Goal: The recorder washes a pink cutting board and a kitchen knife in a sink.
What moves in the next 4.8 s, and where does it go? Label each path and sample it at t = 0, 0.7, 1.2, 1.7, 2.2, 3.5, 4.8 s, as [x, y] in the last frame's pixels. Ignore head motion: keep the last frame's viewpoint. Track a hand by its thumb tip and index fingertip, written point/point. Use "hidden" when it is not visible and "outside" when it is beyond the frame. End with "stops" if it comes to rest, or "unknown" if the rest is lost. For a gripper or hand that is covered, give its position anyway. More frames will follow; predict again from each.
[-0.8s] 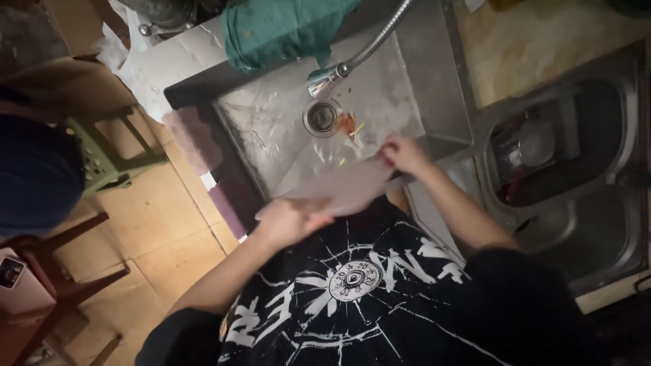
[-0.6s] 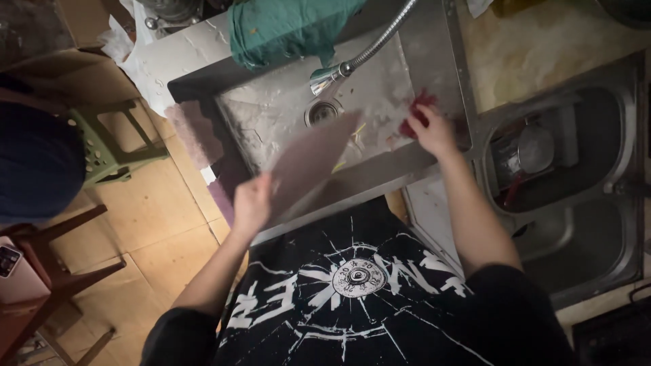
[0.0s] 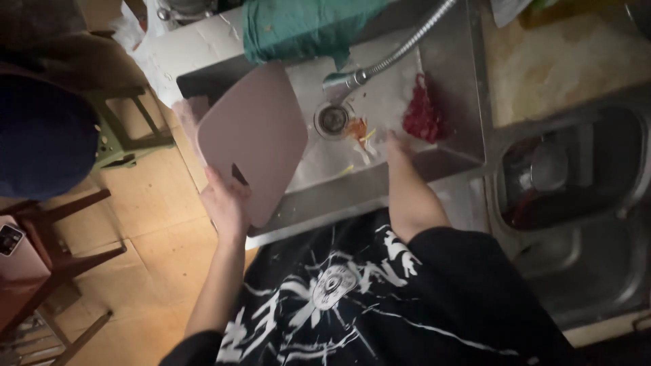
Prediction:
pink cutting board: [254, 140] [297, 141] [379, 113] [349, 111] [335, 131] [378, 128] [339, 132]
left hand: [205, 168]/[233, 188] [216, 142]/[245, 150] [300, 98]/[315, 115] [295, 104]/[300, 105] [276, 147]/[290, 135] [296, 131]/[302, 135] [276, 170]/[276, 155]
right hand: [378, 125]/[390, 130] [373, 115]/[369, 118] [443, 113]/[448, 115] [408, 107]/[408, 105] [328, 131]/[348, 110] [432, 111]/[437, 107] [411, 105]/[404, 117]

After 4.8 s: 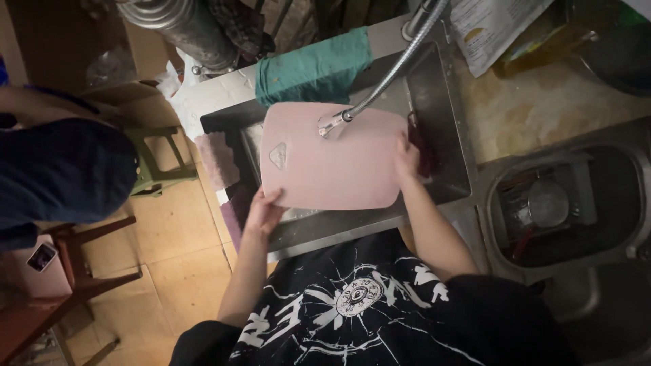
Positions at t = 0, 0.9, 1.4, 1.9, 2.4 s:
pink cutting board: [334, 157] [320, 165] [402, 143] [320, 169] [309, 193]
left hand: [274, 187]/[276, 175] [260, 172]/[269, 180] [333, 141]/[341, 145] [280, 176]/[286, 186] [279, 235]/[276, 241]
right hand: [400, 134]/[395, 146] [383, 137]/[380, 135] [470, 139]/[468, 135] [429, 114]/[425, 107] outside

